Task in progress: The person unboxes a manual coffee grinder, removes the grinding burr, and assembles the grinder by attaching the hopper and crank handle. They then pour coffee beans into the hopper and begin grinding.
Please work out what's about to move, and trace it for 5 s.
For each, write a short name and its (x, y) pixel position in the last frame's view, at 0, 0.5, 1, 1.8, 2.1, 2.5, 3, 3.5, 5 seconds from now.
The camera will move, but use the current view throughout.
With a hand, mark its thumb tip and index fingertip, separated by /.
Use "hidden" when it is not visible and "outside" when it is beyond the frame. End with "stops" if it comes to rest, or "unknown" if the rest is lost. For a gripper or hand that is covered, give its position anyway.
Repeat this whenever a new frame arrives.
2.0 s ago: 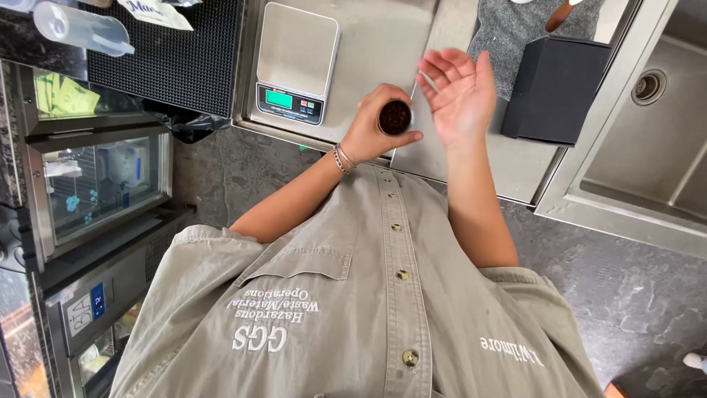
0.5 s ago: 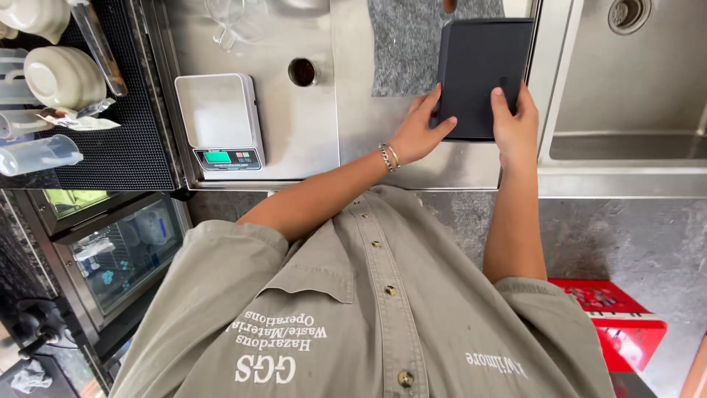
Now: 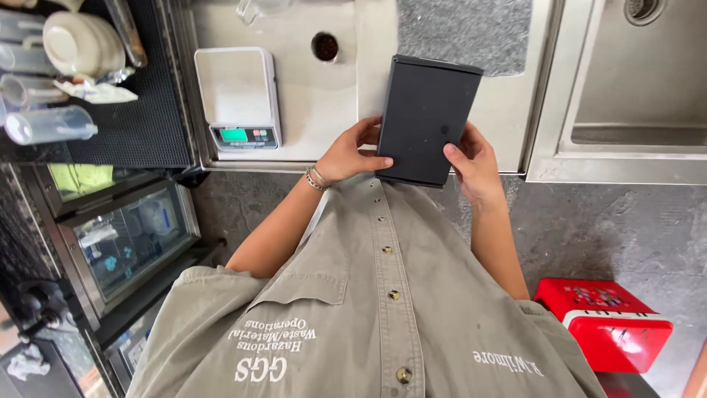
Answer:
black cardboard grinder box: (426, 119) (408, 125) (411, 126) (435, 123) (453, 123) (456, 124) (452, 144) stops
small white printed packet: hidden hidden (421, 138) (421, 138) (421, 138) (421, 138) (420, 146) (485, 133) (487, 135)
left hand: (394, 165)/(385, 119) (390, 150)/(367, 129) (419, 167)/(419, 157) (467, 218)/(488, 198) (481, 206)/(502, 177) (466, 212)/(477, 187) (392, 145)/(393, 139) (408, 120)/(410, 114) (434, 124)/(416, 109)
right hand: (442, 144)/(453, 116) (439, 140)/(440, 128) (489, 42)/(498, 43) (472, 29)/(467, 30) (652, 109)/(628, 108) (482, 139)/(488, 129) (437, 133)/(438, 130) (509, 108)/(505, 104) (418, 179)/(432, 175)

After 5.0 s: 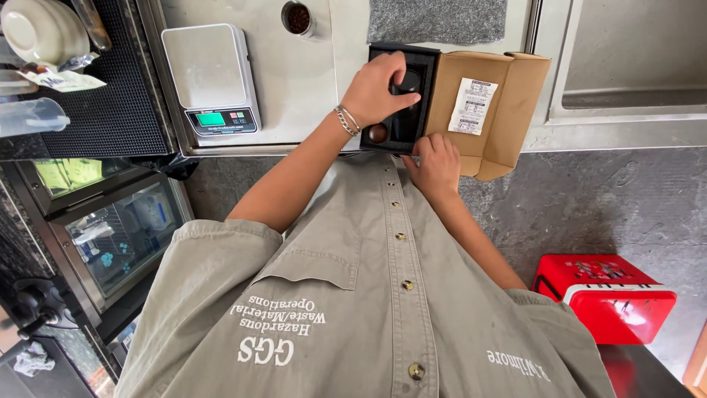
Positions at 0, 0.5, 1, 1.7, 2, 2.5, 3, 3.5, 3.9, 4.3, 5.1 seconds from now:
black cylindrical grinder body: (410, 88) (388, 98) (357, 105) (324, 118) (329, 167) (322, 163) (318, 144) (378, 88) (358, 88) (391, 73) (313, 123)
black grinder catch cup: (405, 124) (333, 96) (327, 151) (289, 170) (300, 210) (276, 196) (279, 203) (254, 214) (271, 199) (285, 169) (317, 227)
left hand: (415, 97)/(395, 82) (329, 96)/(333, 80) (358, 166)/(348, 136) (325, 171)/(301, 118) (302, 249)/(314, 229) (249, 188)/(295, 159) (236, 192)/(301, 182) (201, 191)/(275, 186) (226, 231)/(298, 157) (302, 208)/(302, 143) (319, 264)/(344, 183)
right hand: (406, 158)/(420, 153) (392, 147)/(400, 121) (312, 134)/(320, 118) (257, 158)/(277, 97) (302, 227)/(270, 178) (277, 217)/(270, 160) (313, 169)/(300, 117) (414, 48)/(323, 92) (379, 54)/(313, 109) (417, 43)/(346, 91) (311, 64)/(246, 108)

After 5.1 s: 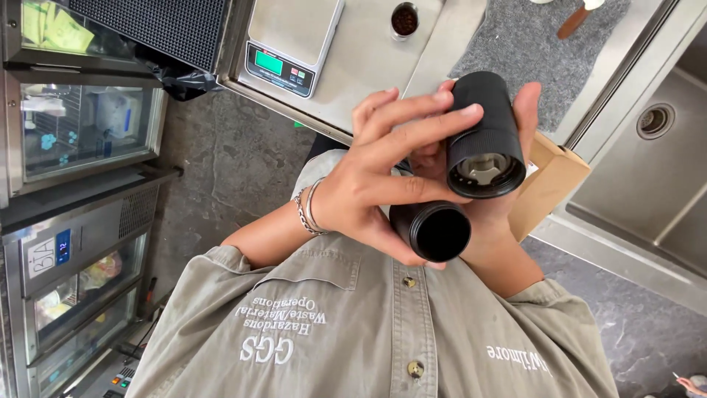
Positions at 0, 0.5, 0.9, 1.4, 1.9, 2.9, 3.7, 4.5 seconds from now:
black cylindrical grinder body: (484, 135) (449, 169) (457, 172) (458, 155) (477, 148) (361, 228) (346, 227) (365, 215)
black grinder catch cup: (431, 227) (394, 256) (396, 259) (390, 241) (362, 102) (326, 121) stops
left hand: (437, 264)/(473, 198) (382, 291)/(440, 224) (373, 292)/(434, 231) (392, 278)/(423, 201) (377, 113)/(364, 90) (355, 242)/(391, 182) (358, 245)/(369, 189) (373, 259)/(399, 192)
right hand: (529, 87)/(457, 94) (488, 142)/(434, 101) (497, 174)/(453, 107) (508, 162)/(454, 99) (518, 147)/(462, 90) (412, 184)/(411, 132) (368, 230)/(368, 223) (392, 214)/(378, 213)

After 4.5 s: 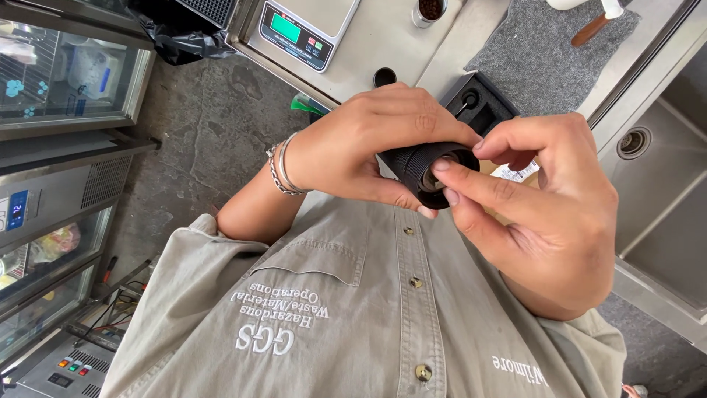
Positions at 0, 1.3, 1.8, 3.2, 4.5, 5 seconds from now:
black cardboard grinder box: (492, 113) (492, 113) (492, 113) (491, 132) (518, 101) (518, 101)
black cylindrical grinder body: (431, 169) (428, 146) (403, 112) (391, 75) (420, 112) (433, 138)
crank handle with wooden knob: (463, 108) (463, 108) (448, 122) (460, 127) (446, 179) (448, 185)
left hand: (435, 214)/(471, 147) (446, 169)/(460, 114) (433, 150)/(419, 76) (364, 80)/(400, 28) (392, 158)/(397, 77) (438, 193)/(417, 88)
right hand: (455, 172)/(445, 168) (444, 168)/(462, 146) (454, 111)/(462, 113) (482, 104)/(482, 118) (489, 159)/(494, 130) (494, 144)/(487, 136)

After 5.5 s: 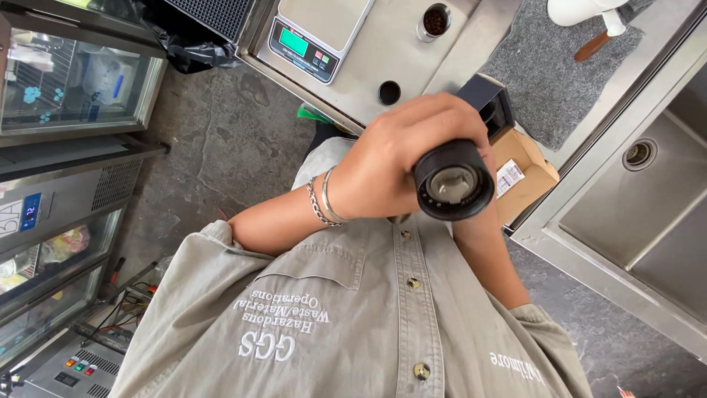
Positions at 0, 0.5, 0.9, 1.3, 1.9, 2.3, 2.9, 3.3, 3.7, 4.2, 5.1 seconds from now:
black cylindrical grinder body: (451, 177) (462, 174) (460, 171) (464, 166) (456, 166) (452, 163) (460, 177) (451, 167) (457, 175) (460, 173) (458, 160)
left hand: (474, 152)/(481, 147) (489, 158)/(481, 144) (494, 161)/(480, 140) (496, 172)/(480, 137) (488, 166)/(471, 137) (484, 163)/(466, 130) (487, 175)/(480, 144) (486, 158)/(468, 134) (489, 154)/(475, 139) (494, 174)/(482, 142) (483, 161)/(481, 117)
right hand: (486, 142)/(476, 145) (510, 200)/(518, 186) (467, 198)/(494, 178) (471, 180)/(496, 173) (468, 180)/(486, 171) (465, 184)/(481, 172) (459, 209)/(481, 184) (452, 188)/(482, 184) (455, 212)/(487, 192) (461, 224)/(474, 175) (455, 180)/(480, 184)

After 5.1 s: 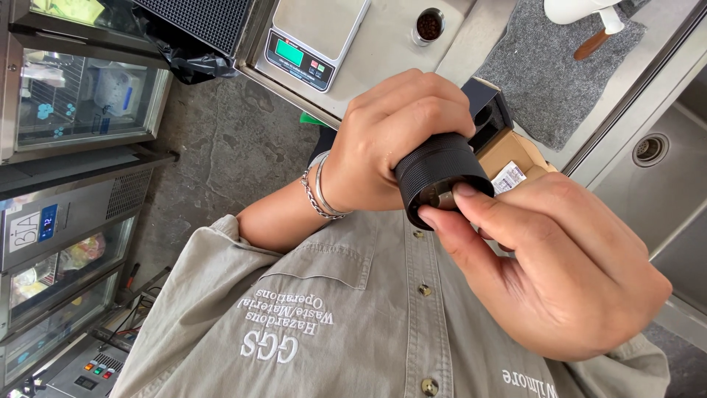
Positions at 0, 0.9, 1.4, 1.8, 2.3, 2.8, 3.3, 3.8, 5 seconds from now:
black cylindrical grinder body: (441, 177) (448, 178) (448, 171) (449, 168) (450, 163) (447, 150) (441, 135) (438, 127) (450, 137)
left hand: (464, 180)/(464, 133) (473, 193)/(473, 145) (473, 179)/(471, 131) (474, 177)/(470, 129) (468, 181)/(471, 124) (466, 165)/(465, 111) (465, 95)/(460, 85) (460, 77)/(450, 72) (478, 123)/(470, 113)
right hand: (440, 197)/(465, 200) (443, 198)/(470, 202) (445, 192)/(481, 200) (444, 190)/(483, 201) (447, 185)/(485, 201) (450, 172)/(475, 178) (456, 155)/(461, 167) (448, 146)/(457, 157) (445, 151)/(467, 153)

